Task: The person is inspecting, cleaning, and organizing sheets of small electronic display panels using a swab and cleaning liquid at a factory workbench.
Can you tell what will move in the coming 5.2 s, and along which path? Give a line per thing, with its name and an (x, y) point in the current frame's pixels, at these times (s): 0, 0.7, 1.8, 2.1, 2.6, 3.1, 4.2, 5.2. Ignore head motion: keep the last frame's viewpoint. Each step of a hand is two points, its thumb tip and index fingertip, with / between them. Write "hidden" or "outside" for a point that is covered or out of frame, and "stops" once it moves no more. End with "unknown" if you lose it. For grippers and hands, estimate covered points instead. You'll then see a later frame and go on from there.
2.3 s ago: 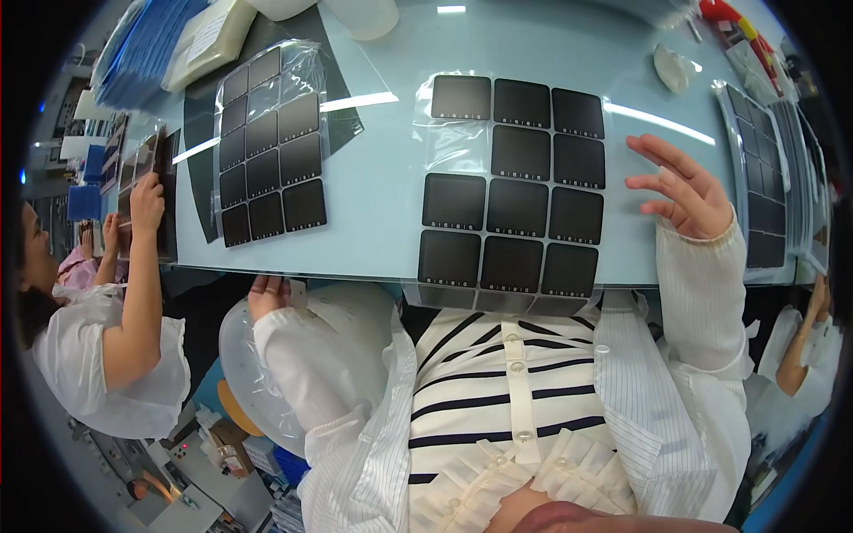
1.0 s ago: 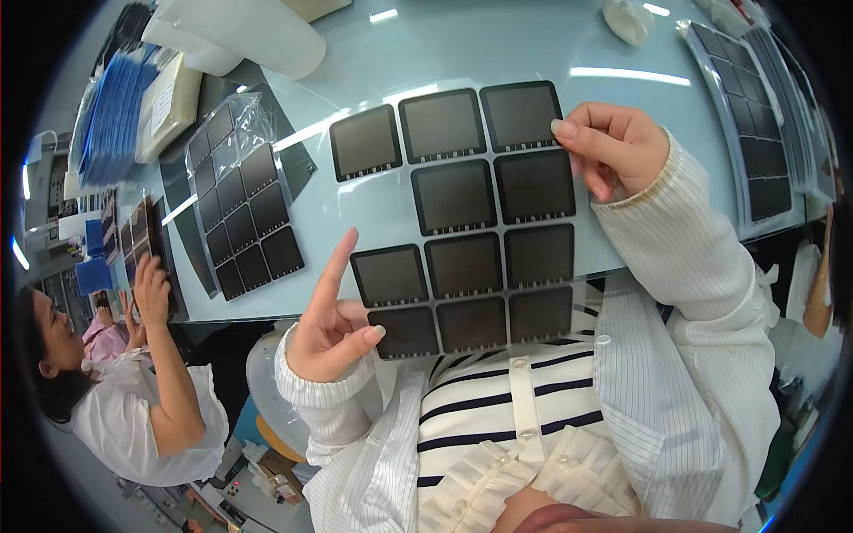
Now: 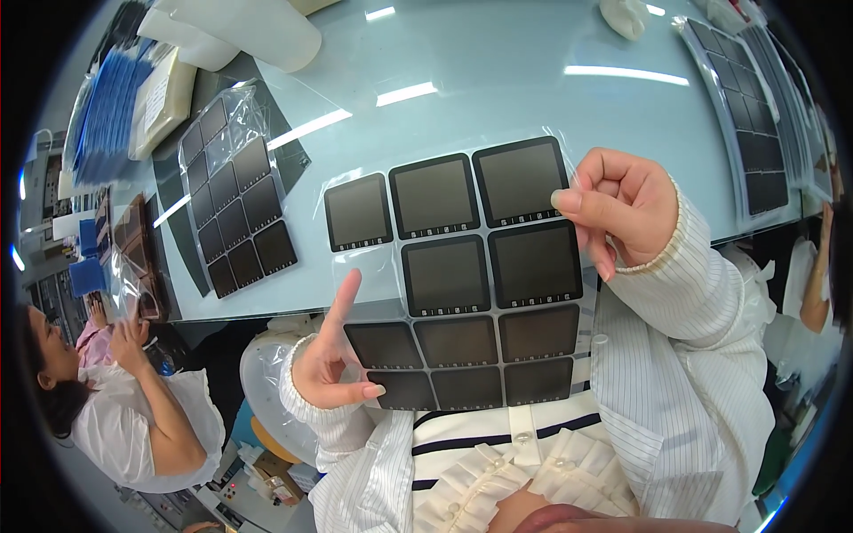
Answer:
clear sheet of dark display panels: (453, 286) (454, 280) (454, 233) (447, 223) (435, 186) (429, 182) (431, 185) (421, 188)
crumpled white wiping cloth: (622, 15) (622, 15) (622, 15) (622, 15) (622, 15) (625, 25) (520, 106) (480, 188)
left hand: (375, 383)/(347, 276) (376, 377)/(358, 278) (354, 309)/(335, 235) (338, 300)/(326, 230) (340, 255)/(315, 203) (334, 240)/(315, 195) (334, 238)/(319, 196) (329, 231)/(317, 192)
right hand: (564, 193)/(580, 208) (569, 188)/(588, 197) (547, 90)/(556, 98) (531, 74)/(541, 83) (503, 44)/(507, 52) outside (507, 121)/(503, 97) (496, 196)/(491, 172)

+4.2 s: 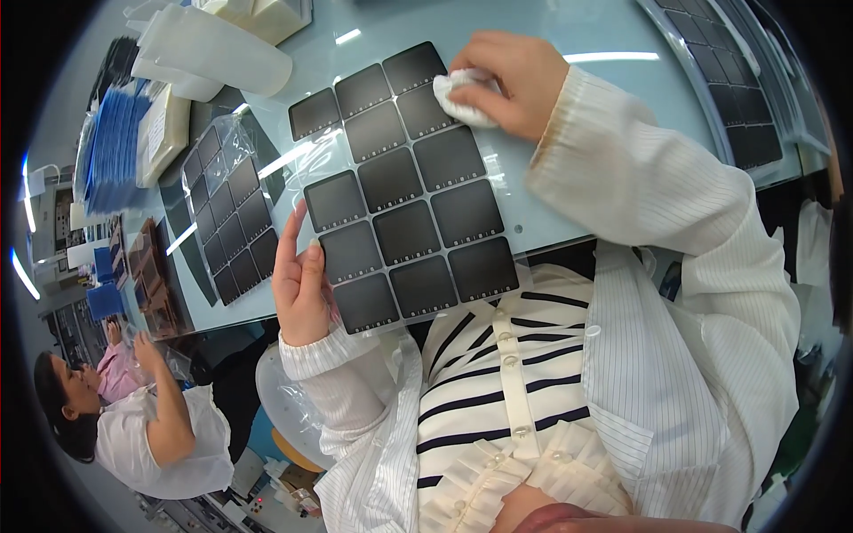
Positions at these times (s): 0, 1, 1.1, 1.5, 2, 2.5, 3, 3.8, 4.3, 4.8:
clear sheet of dark display panels: (392, 183) (384, 188) (384, 184) (370, 192) (370, 192) (397, 163) (392, 159) (387, 157) (400, 161) (398, 166)
crumpled white wiping cloth: (462, 96) (437, 183) (448, 141) (442, 225) (453, 176) (451, 182) (447, 183) (439, 248) (439, 196) (471, 156)
left hand: (315, 242)/(301, 206) (313, 237)/(301, 203) (314, 234)/(300, 199) (325, 224)/(301, 204) (406, 285)/(343, 273) (442, 250)/(460, 263) (435, 243)/(448, 257) (417, 237)/(445, 254) (413, 244)/(441, 263) (400, 272)/(429, 289)
right hand: (456, 113)/(449, 91) (458, 185)/(448, 163) (459, 159)/(454, 135) (473, 208)/(457, 191) (490, 148)/(477, 134) (501, 160)/(483, 145) (509, 164)/(484, 151) (494, 203)/(473, 194) (491, 175)/(471, 158) (485, 181)/(473, 153)

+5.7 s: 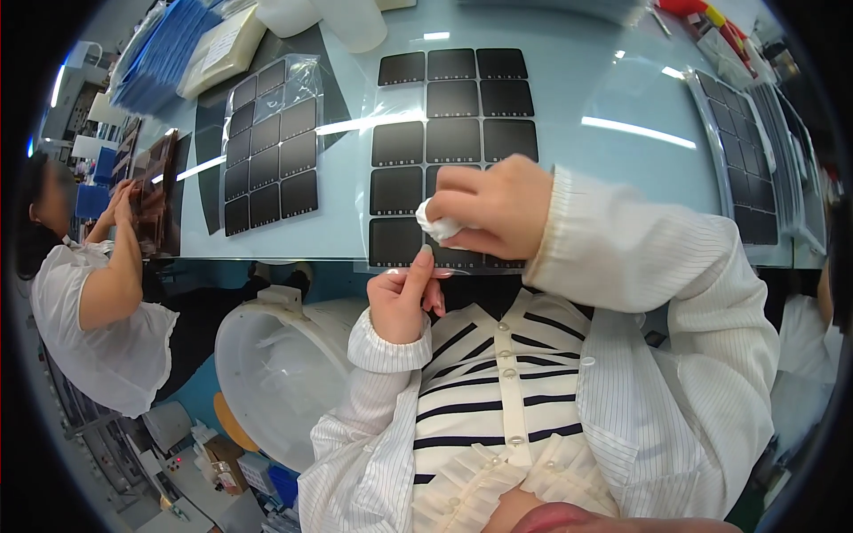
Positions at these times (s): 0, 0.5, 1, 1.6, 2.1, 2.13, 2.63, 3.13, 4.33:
partly filled clear sheet of dark display panels: (268, 140) (268, 140) (268, 140) (312, 129) (254, 130) (247, 129) (190, 172) (180, 180) (321, 95)
crumpled white wiping cloth: (437, 220) (491, 82) (595, 45) (614, 38) stops
single dark display panel: (271, 77) (271, 77) (271, 77) (271, 77) (220, 54) (209, 53) (191, 68) (183, 75) hidden
left hand: (421, 249)/(445, 275) (436, 252)/(455, 281) (331, 295)/(355, 275) (256, 94)/(236, 107) (175, 90)/(184, 85) (163, 95)/(174, 87) (96, 128)/(117, 98) (84, 135)/(113, 82) unknown
right hand: (461, 191)/(451, 161) (500, 92)/(501, 67) (584, 45)/(591, 32) (624, 58)/(637, 25) (427, 69)/(395, 31) (396, 68)/(362, 30) (220, 100)/(208, 20) (198, 147)/(173, 78) outside

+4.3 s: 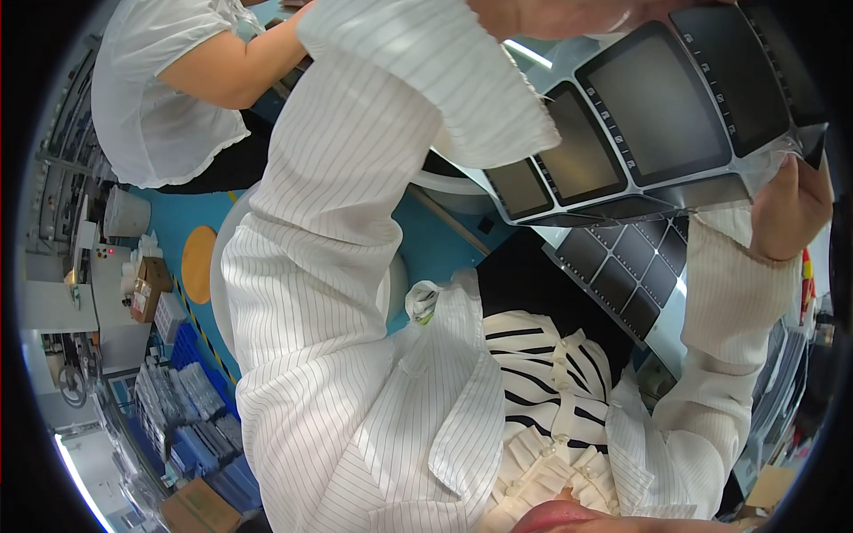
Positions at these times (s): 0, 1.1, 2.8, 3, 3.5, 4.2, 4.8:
clear sheet of dark display panels: (626, 266) (626, 266) (626, 266) (626, 266) (626, 266) (655, 218) (696, 259)
partly filled clear sheet of dark display panels: (640, 140) (510, 95) (531, 84) stops
single dark display panel: (808, 144) (712, 177) (644, 165) (644, 165) (644, 165) (639, 162) (654, 215)
right hand: (773, 150)/(783, 136) (698, 201)/(714, 158) (704, 311)/(705, 280) (696, 350)/(690, 317) (684, 354)/(679, 316) (633, 344)/(650, 301) (705, 360)/(720, 340)

